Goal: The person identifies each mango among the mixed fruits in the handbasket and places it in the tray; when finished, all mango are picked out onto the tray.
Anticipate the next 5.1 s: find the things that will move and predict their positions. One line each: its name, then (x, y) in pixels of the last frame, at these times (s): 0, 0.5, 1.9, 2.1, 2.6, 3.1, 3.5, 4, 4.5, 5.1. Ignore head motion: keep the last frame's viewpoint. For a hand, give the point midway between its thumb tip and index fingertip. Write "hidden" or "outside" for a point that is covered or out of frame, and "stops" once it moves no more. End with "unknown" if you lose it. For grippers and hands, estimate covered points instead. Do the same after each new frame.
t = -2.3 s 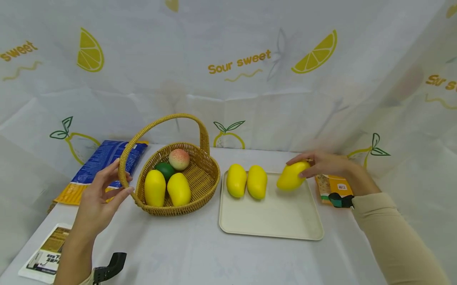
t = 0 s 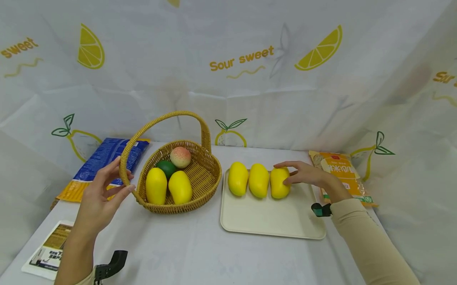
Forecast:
right hand: (284, 175) (288, 173) (277, 157) (268, 156) (241, 159) (216, 163) (195, 164) (182, 164) (178, 172) (174, 178)

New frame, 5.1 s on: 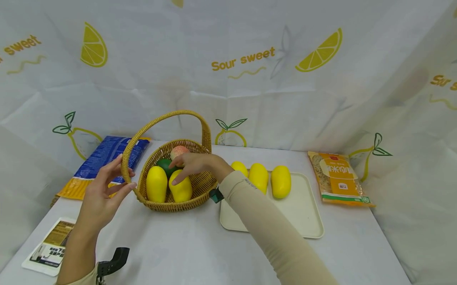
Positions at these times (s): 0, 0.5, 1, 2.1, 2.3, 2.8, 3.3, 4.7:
yellow mango: (181, 186) (181, 186) (181, 186) (186, 184) (188, 182) (188, 179) (198, 172) (257, 201)
right hand: (175, 177) (174, 179) (174, 182) (181, 178) (181, 175) (182, 172) (190, 163) (258, 191)

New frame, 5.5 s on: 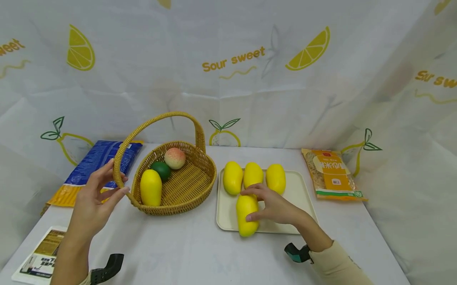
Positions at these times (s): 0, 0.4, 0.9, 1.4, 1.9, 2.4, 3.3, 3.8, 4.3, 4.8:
right hand: (248, 207) (247, 206) (249, 206) (249, 204) (249, 203) (253, 199) (225, 178) (200, 177) (177, 177) (160, 176)

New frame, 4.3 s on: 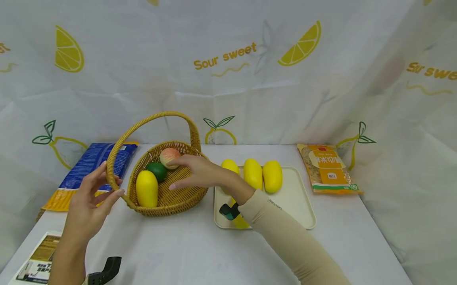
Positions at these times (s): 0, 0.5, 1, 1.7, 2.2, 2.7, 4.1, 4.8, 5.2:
yellow mango: (147, 189) (147, 189) (147, 189) (147, 189) (148, 189) (149, 189) (161, 177) (179, 162) (202, 156)
right hand: (172, 177) (155, 177) (143, 175) (141, 176) (142, 179) (144, 182) (159, 169) (178, 155) (203, 151)

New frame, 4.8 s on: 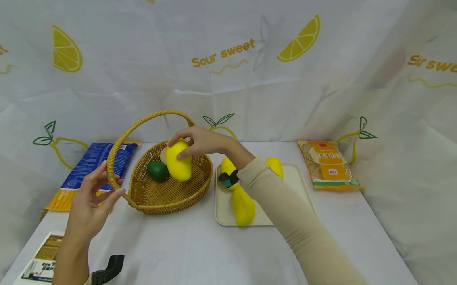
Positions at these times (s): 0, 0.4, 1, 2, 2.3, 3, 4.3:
yellow mango: (179, 161) (201, 154) (252, 159) (271, 192) (271, 198) (270, 202) (271, 203)
right hand: (177, 153) (202, 149) (257, 153) (276, 189) (275, 194) stops

